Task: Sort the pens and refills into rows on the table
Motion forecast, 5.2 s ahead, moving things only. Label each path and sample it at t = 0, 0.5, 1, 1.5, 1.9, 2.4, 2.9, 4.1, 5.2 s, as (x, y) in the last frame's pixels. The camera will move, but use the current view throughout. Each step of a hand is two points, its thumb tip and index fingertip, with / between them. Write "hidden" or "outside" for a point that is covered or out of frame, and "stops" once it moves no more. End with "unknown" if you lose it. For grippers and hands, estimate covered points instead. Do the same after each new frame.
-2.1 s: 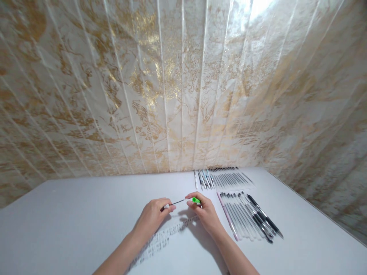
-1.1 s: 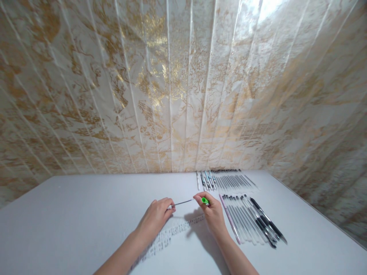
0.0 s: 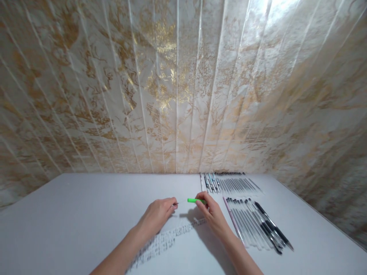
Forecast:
green pen: (196, 201) (184, 213) (183, 213) (182, 214) (185, 211) (184, 211) (186, 207) (185, 210) (189, 208)
left hand: (176, 206)/(177, 212) (178, 214)/(183, 209) (177, 216)/(182, 209) (173, 210)/(183, 204) (174, 210)/(181, 204) (181, 215)/(183, 209) (181, 206)/(180, 214) (184, 208)/(185, 205) (180, 210)/(184, 199)
right hand: (198, 201)/(196, 203) (189, 213)/(184, 214) (185, 213)/(185, 215) (184, 211)/(184, 226) (190, 215)/(188, 217) (189, 215)/(188, 218) (189, 211)/(189, 207) (191, 204)/(191, 211) (186, 205)/(188, 207)

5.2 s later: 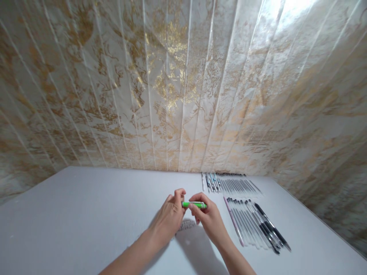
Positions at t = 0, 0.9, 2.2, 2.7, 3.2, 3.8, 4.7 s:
green pen: (191, 205) (203, 216) (195, 233) (195, 231) (197, 232) (202, 230) (275, 209)
left hand: (181, 206)/(186, 196) (184, 224)/(181, 226) (167, 225)/(171, 226) (167, 224)/(172, 226) (168, 226)/(171, 227) (175, 226)/(179, 217) (187, 240)/(189, 220)
right hand: (189, 202)/(191, 204) (185, 213)/(187, 220) (180, 231)/(184, 239) (179, 230)/(183, 237) (180, 231)/(185, 238) (185, 218)/(184, 217) (280, 221)/(274, 214)

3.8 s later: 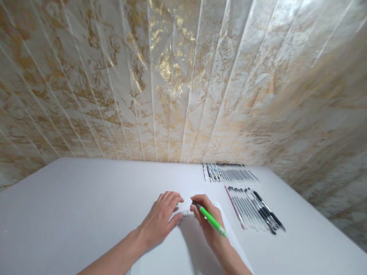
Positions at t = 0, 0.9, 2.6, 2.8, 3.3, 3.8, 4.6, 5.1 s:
green pen: (209, 218) (274, 196) (270, 207) stops
white patterned pen: (209, 173) (209, 173) hidden hidden (197, 173) (183, 193) (184, 189) (176, 184)
black ink refill: hidden hidden hidden hidden hidden (189, 194) (188, 190) (201, 179)
left hand: (182, 215)/(185, 207) (193, 227)/(195, 209) (191, 239)/(198, 216) (191, 241)/(199, 216) (191, 240)/(198, 216) (177, 211)/(186, 194) (176, 190)/(180, 192) (171, 185)/(175, 186)
right hand: (191, 207)/(190, 206) (278, 207)/(273, 200) (206, 171)/(209, 168) (205, 170)/(208, 168) (202, 177)/(202, 176) (210, 180)/(207, 178) (196, 198)/(193, 197) (213, 181)/(212, 184)

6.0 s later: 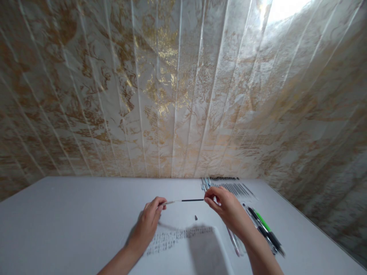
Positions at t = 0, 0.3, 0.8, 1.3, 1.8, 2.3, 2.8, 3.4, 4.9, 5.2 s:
white patterned pen: (167, 203) (172, 209) (171, 206) (171, 207) (160, 197) (164, 200) (170, 205) (173, 208) (181, 213) (218, 183)
black ink refill: (193, 200) (187, 207) hidden hidden hidden hidden hidden hidden hidden hidden
small pen tip cone: (196, 218) (196, 218) hidden hidden hidden hidden (182, 200) hidden hidden hidden
left hand: (162, 206)/(166, 205) (169, 211)/(173, 212) (167, 209)/(170, 208) (167, 210)/(171, 210) (155, 201)/(158, 199) (160, 204)/(163, 203) (164, 208)/(168, 208) (166, 212)/(170, 212) (174, 214)/(182, 212) (183, 195)/(185, 183)
right hand: (207, 198)/(206, 202) (197, 205)/(194, 208) (197, 218)/(195, 216) (198, 212)/(192, 209) (168, 203)/(162, 201) (183, 208)/(178, 209) (184, 202)/(181, 201) (182, 201)/(183, 214) (184, 216)/(185, 219) (213, 194)/(213, 197)

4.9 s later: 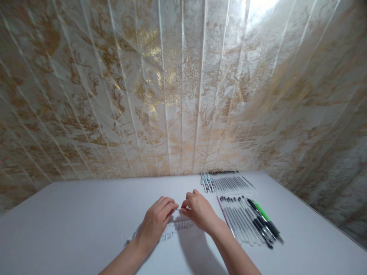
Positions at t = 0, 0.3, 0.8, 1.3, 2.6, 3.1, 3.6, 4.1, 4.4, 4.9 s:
white patterned pen: (179, 209) (214, 177) (230, 174) (211, 187) (198, 237) (199, 237) (198, 237) (198, 237) (198, 236) (203, 224)
translucent pen cap: hidden hidden hidden (175, 199) hidden hidden hidden hidden hidden (176, 222)
left hand: (172, 210)/(179, 207) (181, 191)/(182, 180) (203, 185)/(204, 181) (180, 200)/(180, 196) (158, 207)/(163, 213) (159, 207)/(164, 212) (160, 207)/(165, 212) (160, 208)/(166, 211) (162, 209)/(166, 209) (167, 218)/(173, 214)
right hand: (181, 211)/(183, 214) (210, 189)/(209, 191) (220, 179)/(218, 183) (200, 189)/(197, 192) (177, 235)/(179, 242) (176, 237)/(179, 243) (176, 238)/(178, 243) (177, 238)/(179, 244) (176, 236)/(179, 242) (185, 218)/(187, 223)

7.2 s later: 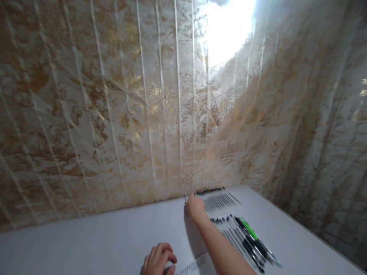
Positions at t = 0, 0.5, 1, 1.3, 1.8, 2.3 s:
white and gray pen barrel: hidden hidden (168, 224) (156, 239) (164, 249) (163, 250)
right hand: (189, 203)/(192, 198) (192, 202)/(191, 202) (173, 227)/(177, 225) (193, 206)/(190, 204) (186, 226)/(181, 224) (177, 245)/(169, 240)

